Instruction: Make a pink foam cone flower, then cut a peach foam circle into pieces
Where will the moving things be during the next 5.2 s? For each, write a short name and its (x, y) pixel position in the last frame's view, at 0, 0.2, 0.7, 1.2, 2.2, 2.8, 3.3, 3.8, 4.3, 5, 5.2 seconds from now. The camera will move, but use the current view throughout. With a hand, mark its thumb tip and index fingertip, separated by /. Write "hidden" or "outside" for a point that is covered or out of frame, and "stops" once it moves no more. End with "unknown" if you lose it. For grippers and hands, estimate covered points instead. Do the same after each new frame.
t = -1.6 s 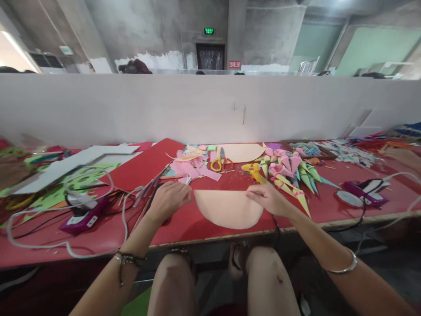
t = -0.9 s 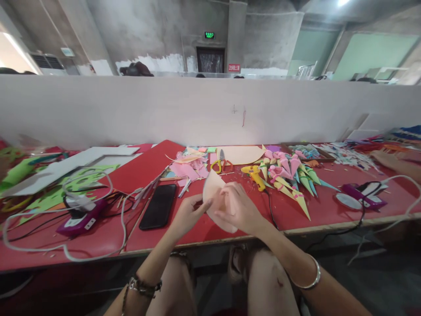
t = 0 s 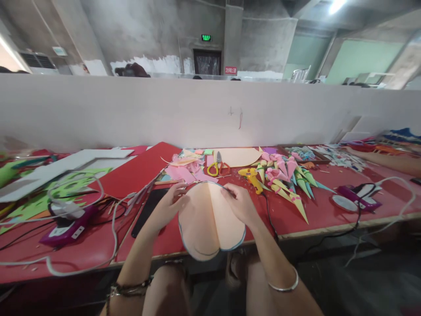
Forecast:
peach foam sheet with a curved edge: (210, 219) (206, 217) (204, 217) (206, 223) (207, 223) (208, 221) (209, 218) (225, 207) (231, 194) (231, 195) (236, 191)
larger peach foam piece: hidden hidden hidden hidden hidden hidden hidden (191, 208) (194, 202) (191, 191) (193, 186)
left hand: (188, 195)/(188, 188) (190, 186)/(189, 178) (194, 180)/(196, 188) (195, 183)/(190, 195) (194, 184)/(190, 196) (193, 185)/(191, 194) (190, 186)/(188, 196) (183, 186)/(182, 193) (192, 202)/(193, 196) (189, 191)/(185, 186) (190, 192)/(190, 194)
right hand: (221, 189)/(223, 199) (214, 190)/(215, 199) (218, 188)/(223, 198) (219, 194)/(223, 204) (220, 194)/(225, 206) (224, 193)/(228, 204) (229, 191)/(235, 202) (236, 188)/(238, 199) (245, 185)/(242, 194) (246, 184)/(242, 189) (249, 184)/(246, 189)

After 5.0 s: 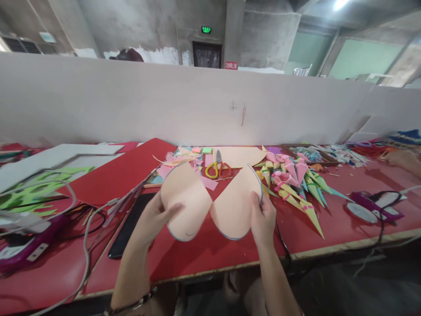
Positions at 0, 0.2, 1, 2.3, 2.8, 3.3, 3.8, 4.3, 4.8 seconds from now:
peach foam sheet with a curved edge: (236, 205) (241, 200) (254, 200) (209, 205) (217, 212) (221, 218) stops
larger peach foam piece: (186, 202) (189, 195) (161, 182) (198, 187) stops
left hand: (183, 201)/(179, 193) (185, 201)/(186, 203) (156, 194)/(155, 192) (192, 202)/(211, 194) (214, 205)/(216, 215) (222, 211)/(219, 221) (221, 212)/(218, 223) (220, 210)/(222, 220) (218, 210)/(218, 221)
right hand: (254, 193)/(248, 198) (258, 192)/(253, 198) (277, 192)/(271, 190) (226, 218)/(207, 207) (229, 208)/(226, 194) (226, 206)/(221, 206) (226, 206)/(221, 207) (224, 207)/(220, 209) (222, 209)/(219, 210)

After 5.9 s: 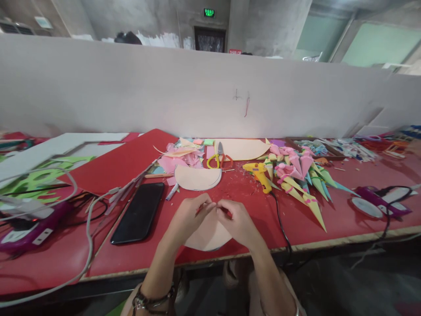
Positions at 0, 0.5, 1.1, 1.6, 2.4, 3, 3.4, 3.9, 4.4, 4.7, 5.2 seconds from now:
peach foam sheet with a curved edge: (209, 230) (205, 220) (213, 225) (216, 222) (215, 225) (209, 223) (213, 225) (225, 190) (216, 202) (214, 217) (213, 211)
left hand: (213, 204)/(206, 214) (195, 195)/(191, 206) (215, 204)/(215, 212) (201, 201)/(202, 207) (219, 206)/(214, 218) (202, 207)/(203, 214) (216, 204)/(216, 210) (201, 200)/(203, 201) (216, 205)/(212, 217) (224, 211)/(207, 225) (215, 210)/(205, 225)
right hand: (219, 211)/(216, 219) (239, 197)/(238, 206) (221, 203)/(222, 216) (232, 198)/(236, 212) (224, 206)/(221, 211) (238, 200)/(234, 196) (219, 206)/(218, 216) (249, 188)/(243, 194) (213, 212)/(221, 197) (204, 226)/(212, 211) (213, 215)/(213, 202)

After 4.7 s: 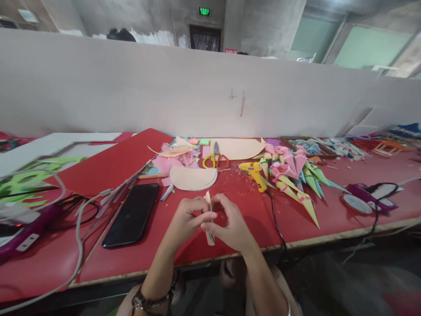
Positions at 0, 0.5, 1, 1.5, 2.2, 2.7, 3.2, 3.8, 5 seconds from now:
peach foam sheet with a curved edge: (209, 218) (208, 211) (208, 204) (209, 213) (206, 211) (207, 201) (198, 203) (182, 193) (203, 228)
small peach foam wedge: hidden hidden hidden hidden hidden (237, 190) (244, 189) (224, 203) (217, 209)
left hand: (219, 212)/(202, 226) (210, 210)/(200, 226) (185, 189)/(182, 175) (198, 189)/(195, 205) (195, 189)/(193, 203) (202, 203)/(199, 206) (187, 199)/(184, 207) (169, 197)/(170, 201) (191, 253)/(199, 238)
right hand: (199, 227)/(207, 212) (208, 215)/(208, 202) (228, 196)/(223, 199) (231, 194)/(229, 204) (232, 193)/(236, 210) (250, 186)/(241, 193) (259, 184)/(252, 191) (235, 194)/(232, 193) (222, 235)/(213, 239)

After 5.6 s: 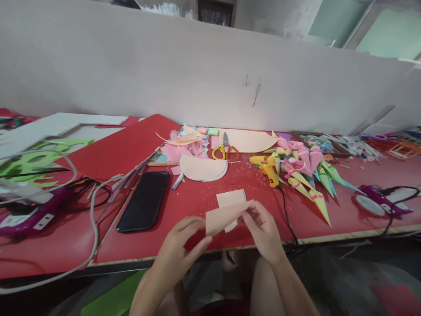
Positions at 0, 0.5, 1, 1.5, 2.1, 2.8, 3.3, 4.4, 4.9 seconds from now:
peach foam sheet with a curved edge: (224, 217) (215, 213) (218, 219) (212, 217) (219, 221) (225, 231) (220, 218) (224, 219) (229, 218)
left hand: (210, 239)/(210, 231) (210, 224)/(204, 210) (206, 242)/(211, 223) (201, 216)/(201, 207) (210, 248)/(214, 226) (207, 233)/(216, 227) (213, 234)/(219, 235) (219, 235)/(224, 233) (226, 233)/(227, 235)
right hand: (243, 211)/(241, 213) (230, 233)/(223, 216) (238, 230)/(227, 232) (244, 223)/(227, 213) (231, 242)/(222, 235) (242, 223)/(236, 226) (234, 238)/(227, 233) (246, 226)/(243, 231) (248, 225)/(246, 229)

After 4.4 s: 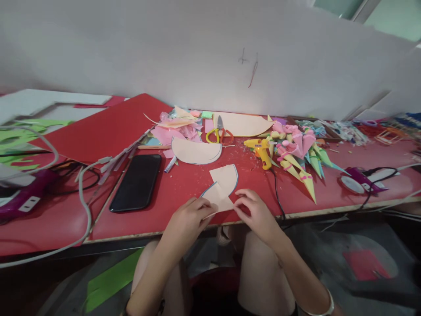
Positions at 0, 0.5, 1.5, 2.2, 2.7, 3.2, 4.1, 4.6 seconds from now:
left hand: (211, 214)/(216, 212) (218, 212)/(219, 214) (213, 207)/(203, 216) (213, 207)/(204, 220) (212, 205)/(202, 219) (214, 206)/(207, 214) (211, 204)/(206, 211) (212, 203)/(206, 211)
right hand: (237, 205)/(235, 210) (239, 204)/(237, 208) (242, 200)/(239, 203) (236, 202)/(234, 203) (235, 196)/(235, 200) (234, 196)/(236, 199) (243, 194)/(237, 195) (223, 201)/(229, 197)

